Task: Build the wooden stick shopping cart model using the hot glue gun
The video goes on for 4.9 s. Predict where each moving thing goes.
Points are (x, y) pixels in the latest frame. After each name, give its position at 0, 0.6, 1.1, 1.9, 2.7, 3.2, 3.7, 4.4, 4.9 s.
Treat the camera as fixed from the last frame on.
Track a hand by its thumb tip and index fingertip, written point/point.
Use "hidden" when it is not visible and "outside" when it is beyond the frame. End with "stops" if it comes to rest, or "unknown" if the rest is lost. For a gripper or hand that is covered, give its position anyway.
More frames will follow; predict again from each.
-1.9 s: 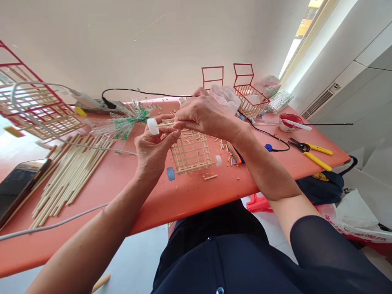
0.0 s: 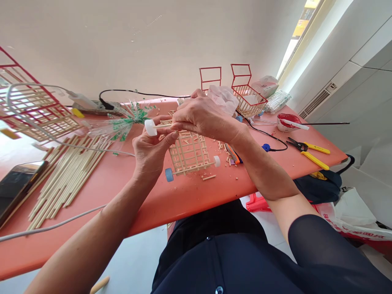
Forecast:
right hand: (171, 122)/(187, 132) (169, 124)/(186, 133) (170, 122)/(187, 132) (169, 124)/(187, 132) (169, 121)/(186, 133) (168, 122)/(185, 133) (168, 122)/(185, 133) (163, 119)/(185, 132) (190, 128)/(192, 130)

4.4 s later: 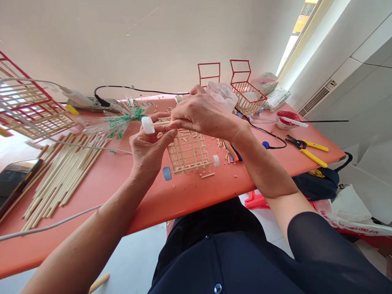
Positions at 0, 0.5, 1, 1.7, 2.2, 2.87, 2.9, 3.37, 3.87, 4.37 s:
left hand: (180, 129)/(175, 130) (180, 130)/(173, 131) (180, 130)/(173, 132) (180, 129)/(173, 133) (180, 130)/(174, 134) (181, 130)/(173, 135) (181, 130)/(173, 135) (185, 136)/(177, 138) stops
right hand: (160, 116)/(183, 129) (188, 125)/(190, 127) (188, 126)/(192, 127) (177, 126)/(188, 130) (173, 126)/(189, 132) (176, 81)/(188, 103) (178, 69)/(189, 98) (195, 64)/(202, 95) (192, 68)/(202, 98) (184, 63)/(200, 102)

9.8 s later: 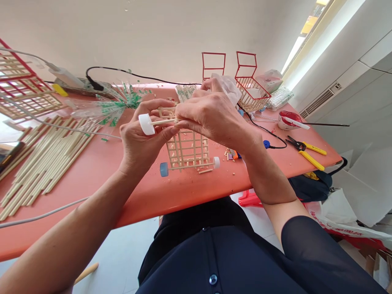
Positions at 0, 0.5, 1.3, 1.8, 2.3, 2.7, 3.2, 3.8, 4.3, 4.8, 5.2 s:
right hand: (165, 115)/(182, 128) (174, 118)/(185, 127) (174, 117)/(185, 127) (186, 119)/(190, 123) (179, 120)/(189, 125) (185, 116)/(190, 114) (197, 82)/(198, 98) (186, 112)/(194, 120) (182, 112)/(191, 122) (179, 115)/(184, 126) (179, 112)/(185, 127)

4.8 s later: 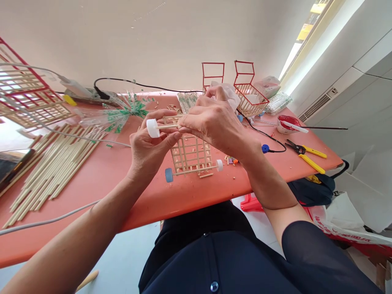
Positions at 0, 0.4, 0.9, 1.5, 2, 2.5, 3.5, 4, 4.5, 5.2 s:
left hand: (183, 132)/(180, 132) (182, 132)/(180, 131) (182, 133)/(180, 132) (184, 134)/(181, 131) (182, 135)/(177, 129) (172, 134)/(168, 126) (187, 140)/(180, 131) (187, 138)/(181, 130) (187, 137)/(181, 130) (184, 138)/(181, 135)
right hand: (180, 122)/(185, 132) (180, 120)/(186, 133) (179, 120)/(186, 133) (179, 122)/(187, 134) (180, 121)/(189, 135) (174, 121)/(181, 131) (181, 120)/(189, 136) (185, 118)/(190, 137) (178, 122)/(189, 135) (226, 111)/(221, 115)

